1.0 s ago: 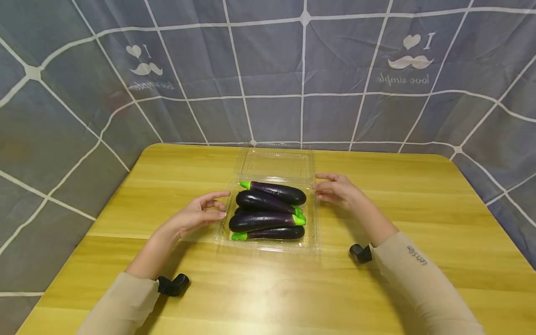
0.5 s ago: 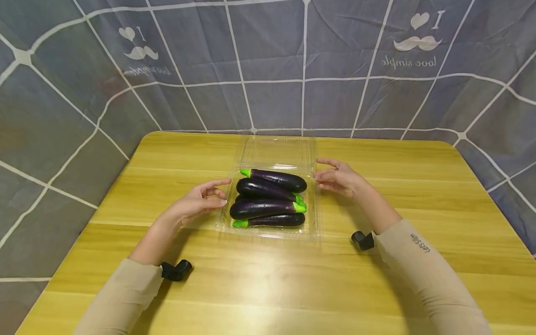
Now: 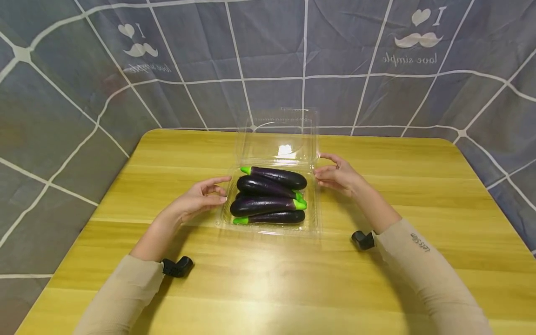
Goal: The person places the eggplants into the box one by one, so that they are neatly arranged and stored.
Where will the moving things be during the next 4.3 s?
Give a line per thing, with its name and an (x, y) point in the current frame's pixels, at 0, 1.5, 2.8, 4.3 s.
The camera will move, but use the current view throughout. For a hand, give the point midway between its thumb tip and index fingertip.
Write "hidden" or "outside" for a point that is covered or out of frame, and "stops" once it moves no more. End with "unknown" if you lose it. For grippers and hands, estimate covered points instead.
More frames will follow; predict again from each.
clear plastic clamshell box: (272, 180) (273, 178) (271, 193) (270, 194)
left hand: (225, 190) (223, 180) (221, 177) (222, 183)
right hand: (316, 165) (315, 171) (318, 177) (318, 176)

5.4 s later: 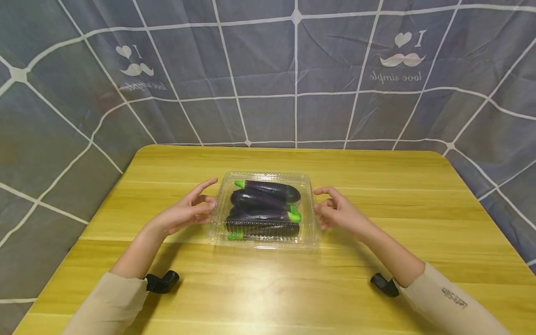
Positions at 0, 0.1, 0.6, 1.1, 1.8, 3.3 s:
left hand: (212, 192) (213, 193) (214, 201) (212, 212) (212, 216) (214, 216)
right hand: (313, 202) (313, 204) (315, 213) (311, 220) stops

